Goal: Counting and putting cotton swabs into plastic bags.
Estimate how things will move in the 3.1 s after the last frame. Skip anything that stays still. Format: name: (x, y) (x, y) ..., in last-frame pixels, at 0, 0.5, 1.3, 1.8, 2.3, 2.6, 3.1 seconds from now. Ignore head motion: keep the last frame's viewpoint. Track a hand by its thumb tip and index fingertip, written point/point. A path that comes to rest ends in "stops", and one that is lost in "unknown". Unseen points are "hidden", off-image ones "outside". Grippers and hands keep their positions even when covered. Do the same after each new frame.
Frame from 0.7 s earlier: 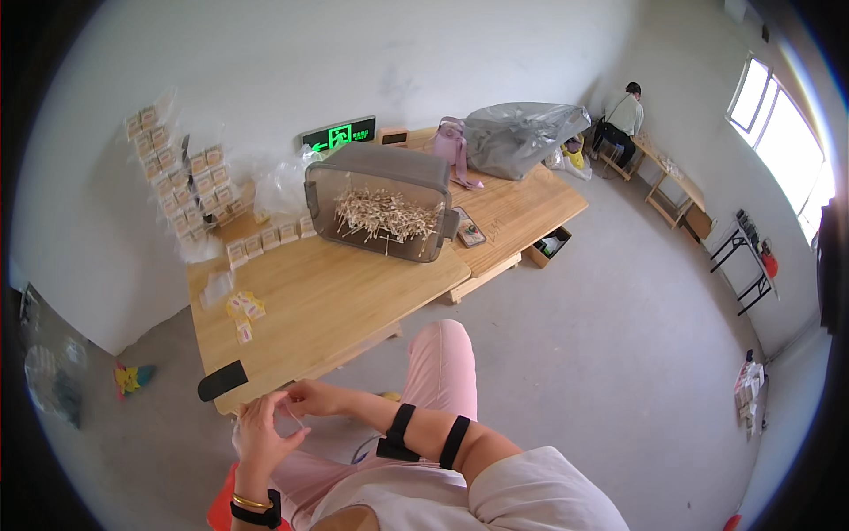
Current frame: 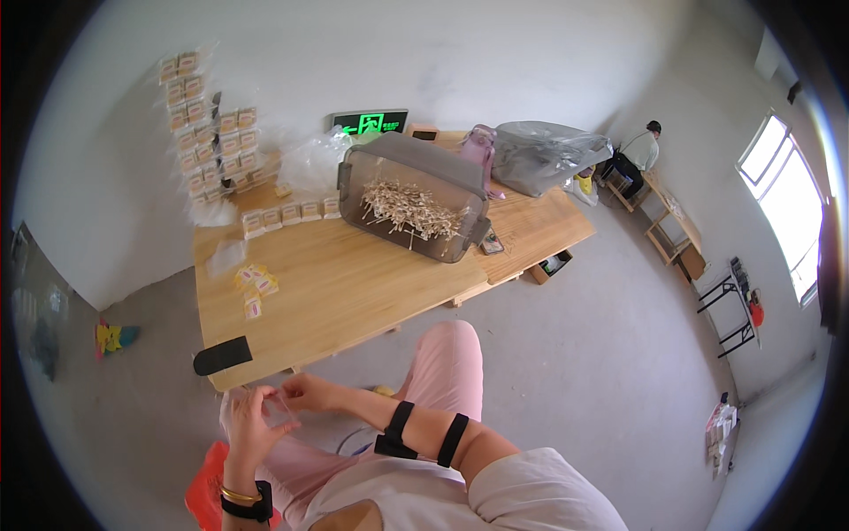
small clear plastic bag: (273, 410) (185, 392) (194, 369) (213, 359) (205, 363) stops
left hand: (296, 428)/(275, 395) (202, 406)/(182, 386) (215, 382)/(201, 356) (232, 377)/(216, 343) (327, 332)/(307, 299) (332, 330)/(319, 300) (332, 332)/(322, 306)
right hand: (285, 405)/(288, 406) (302, 389)/(306, 396) (314, 383)/(319, 391) (308, 388)/(314, 397) (320, 360)/(324, 368) (377, 292)/(380, 294) (378, 201)/(399, 191)

